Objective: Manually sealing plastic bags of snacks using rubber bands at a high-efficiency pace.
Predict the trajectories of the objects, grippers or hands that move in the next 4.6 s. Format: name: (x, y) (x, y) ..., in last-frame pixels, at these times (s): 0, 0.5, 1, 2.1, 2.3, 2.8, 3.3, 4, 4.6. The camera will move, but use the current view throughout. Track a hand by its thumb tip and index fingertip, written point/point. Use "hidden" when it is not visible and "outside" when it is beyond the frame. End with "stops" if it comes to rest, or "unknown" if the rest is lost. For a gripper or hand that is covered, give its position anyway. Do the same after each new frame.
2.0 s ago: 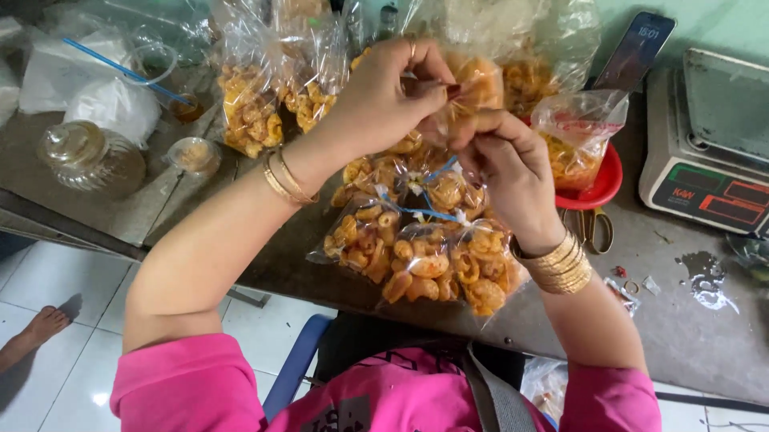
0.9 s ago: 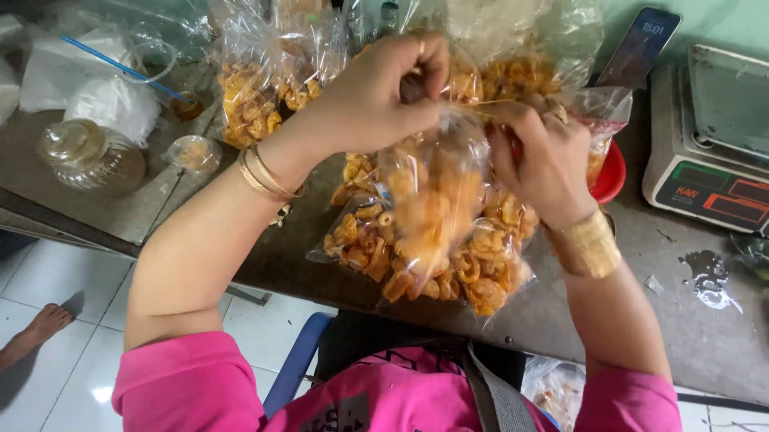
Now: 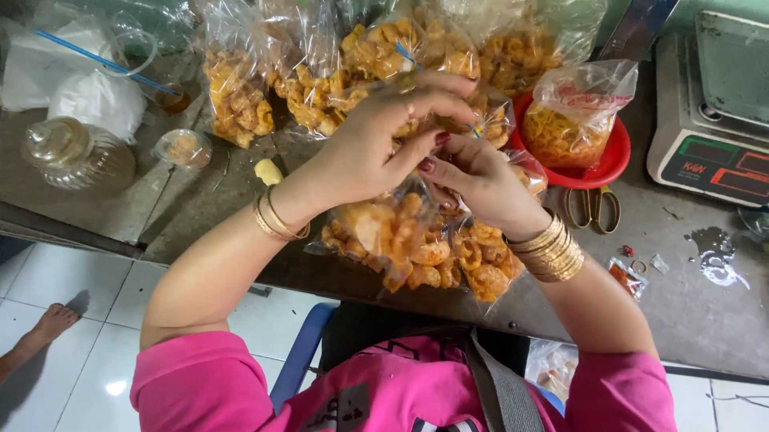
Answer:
clear bag of orange snacks: (387, 228) (398, 215) (387, 220) (399, 134) (404, 147) (422, 177) (401, 165) (344, 181) (301, 105)
yellow rubber band: hidden hidden hidden hidden hidden (483, 100) (444, 111) (404, 130) (349, 60)
left hand: (435, 127)/(467, 121) (428, 164)/(431, 159) (426, 180)/(425, 175) (386, 71)/(403, 74) (423, 89)/(425, 95) (462, 125)/(466, 107) (427, 99)/(432, 107) (397, 138)/(396, 78) (310, 47)/(300, 61)
right hand: (422, 162)/(426, 177) (449, 183)/(432, 165) (450, 154)/(432, 156) (588, 106)/(593, 124) (584, 113)/(560, 90) (490, 106)/(484, 108) (457, 122)/(455, 124) (413, 130)/(375, 116) (386, 78)/(406, 76)

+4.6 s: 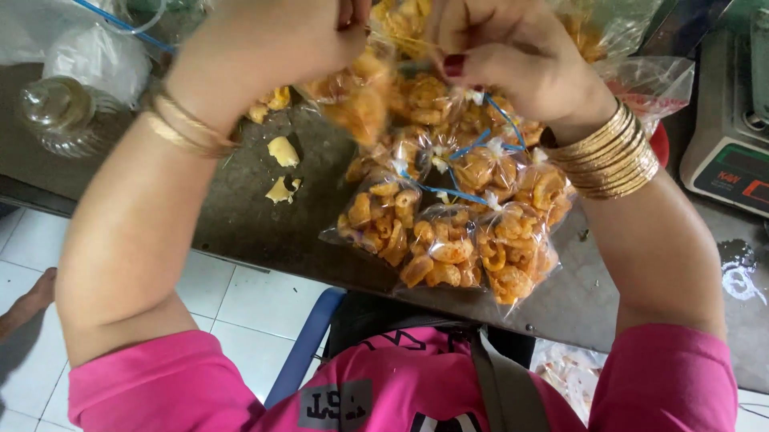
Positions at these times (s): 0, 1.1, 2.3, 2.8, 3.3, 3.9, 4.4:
clear bag of orange snacks: (351, 94) (444, 17) outside (458, 17) (438, 31) (432, 36) (432, 36)
bunch of snack bags on blue string: (447, 186) (452, 179) (473, 186) (476, 190) (453, 180) stops
left hand: (353, 20)/(341, 37) (389, 28)/(414, 28) (490, 88)/(528, 43) (506, 4)/outside (414, 33)/outside (352, 117)/(363, 101) (432, 190)/(433, 189)
right hand: (450, 67)/(474, 67) outside/(480, 3) outside outside (624, 110)/(624, 98) (678, 53)/(661, 34) (476, 232)/(479, 261)

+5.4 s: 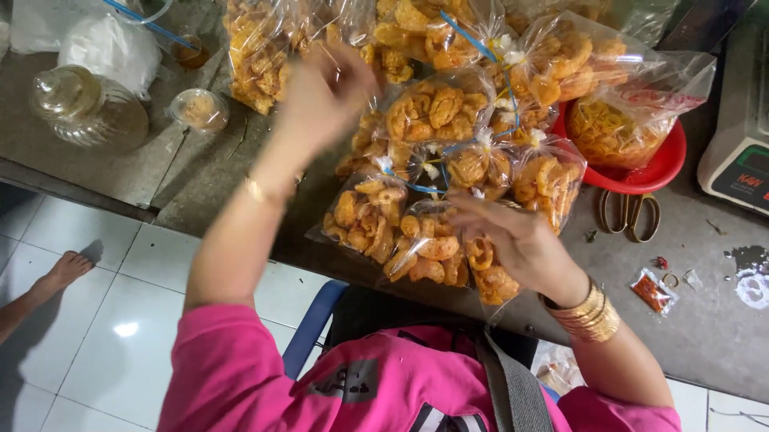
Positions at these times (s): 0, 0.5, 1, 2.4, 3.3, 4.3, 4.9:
clear bag of orange snacks: (257, 60) (332, 108) (445, 182) (510, 225) (463, 194) (437, 194) (445, 187)
yellow rubber band: (529, 180) (582, 173) (690, 52) (725, 113) hidden (564, 129) (553, 126)
right hand: (500, 229)/(454, 200) (573, 206)/(522, 167) (559, 105)/(589, 51) (601, 203)/(613, 186) (575, 129)/(575, 113) (524, 164)/(489, 171) (492, 168)/(496, 151)

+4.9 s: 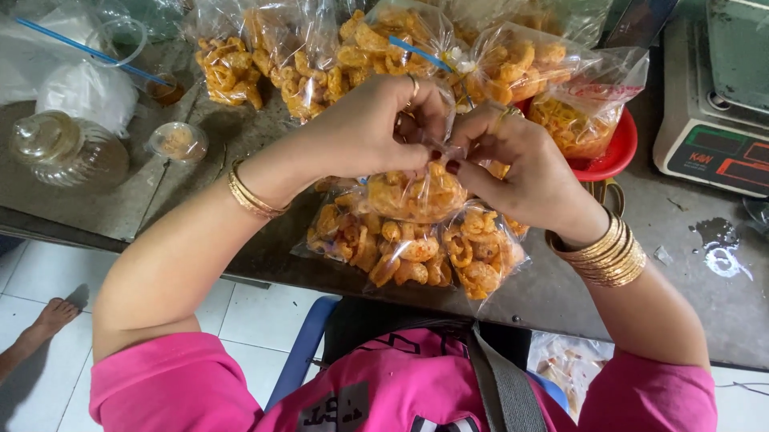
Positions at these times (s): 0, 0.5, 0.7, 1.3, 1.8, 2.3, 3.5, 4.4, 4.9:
clear bag of orange snacks: (415, 190) (422, 179) (421, 179) (407, 186) (531, 220) (399, 164) (508, 157) (407, 225) (398, 235)
yellow rubber band: (496, 122) (511, 112) (511, 114) (454, 139) (402, 164) (405, 152) (391, 152) hidden hidden
left hand: (426, 157)/(432, 143) (442, 160)/(451, 130) (461, 148)/(453, 133) (440, 157)/(448, 148) (465, 132)/(446, 138) (417, 118)/(412, 126) (413, 103)/(418, 100) (429, 188)/(456, 136) (424, 179)/(428, 175)
right hand: (450, 165)/(451, 150) (453, 137)/(455, 126) (461, 130)/(455, 89) (489, 149)/(383, 121) (363, 229)/(349, 215) (438, 141)/(410, 135) (362, 240)/(352, 195) (445, 168)/(426, 171) (453, 195)/(433, 197)

